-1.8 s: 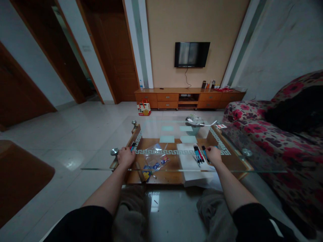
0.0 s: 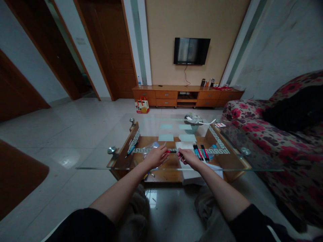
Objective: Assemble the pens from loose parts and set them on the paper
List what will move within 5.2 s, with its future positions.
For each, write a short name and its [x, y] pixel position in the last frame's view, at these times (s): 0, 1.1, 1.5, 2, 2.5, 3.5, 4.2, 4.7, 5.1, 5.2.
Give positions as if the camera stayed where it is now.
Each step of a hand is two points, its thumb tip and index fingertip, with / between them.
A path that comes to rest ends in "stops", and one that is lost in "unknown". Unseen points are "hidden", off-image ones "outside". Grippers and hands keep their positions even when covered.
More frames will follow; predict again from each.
right hand: [179, 148]/[178, 155] [176, 151]/[175, 158] [176, 152]/[175, 157] [176, 152]/[175, 154] [176, 151]/[177, 156] [178, 151]/[178, 151] [181, 157]/[181, 156] [182, 151]/[181, 149] [175, 151]/[174, 153] [175, 151]/[175, 154]

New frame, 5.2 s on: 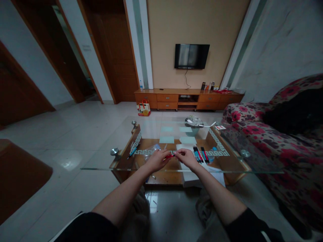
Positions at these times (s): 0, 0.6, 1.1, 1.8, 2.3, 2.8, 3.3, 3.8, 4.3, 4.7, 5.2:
red and black pen barrel: [170, 156] [166, 157] [168, 154] [167, 149] [165, 152] [167, 152] [169, 151] [173, 153] stops
small black pen cap: hidden [171, 158] [174, 152] [185, 147] [178, 154] [177, 155] [176, 157] [176, 157] [176, 157] hidden hidden
left hand: [170, 158]/[170, 158] [165, 159]/[167, 159] [167, 157]/[167, 157] [170, 153]/[169, 154] [167, 151]/[167, 153] [168, 151]/[169, 154] [170, 154]/[170, 156] [171, 155]/[172, 156] stops
right hand: [175, 153]/[175, 156] [173, 157]/[174, 156] [174, 151]/[175, 147] [182, 147]/[182, 146] [180, 156]/[177, 153] [179, 158]/[176, 154] [181, 154]/[179, 146] [180, 150]/[179, 156] [177, 153]/[176, 160] [176, 155]/[176, 161] [176, 157]/[176, 155]

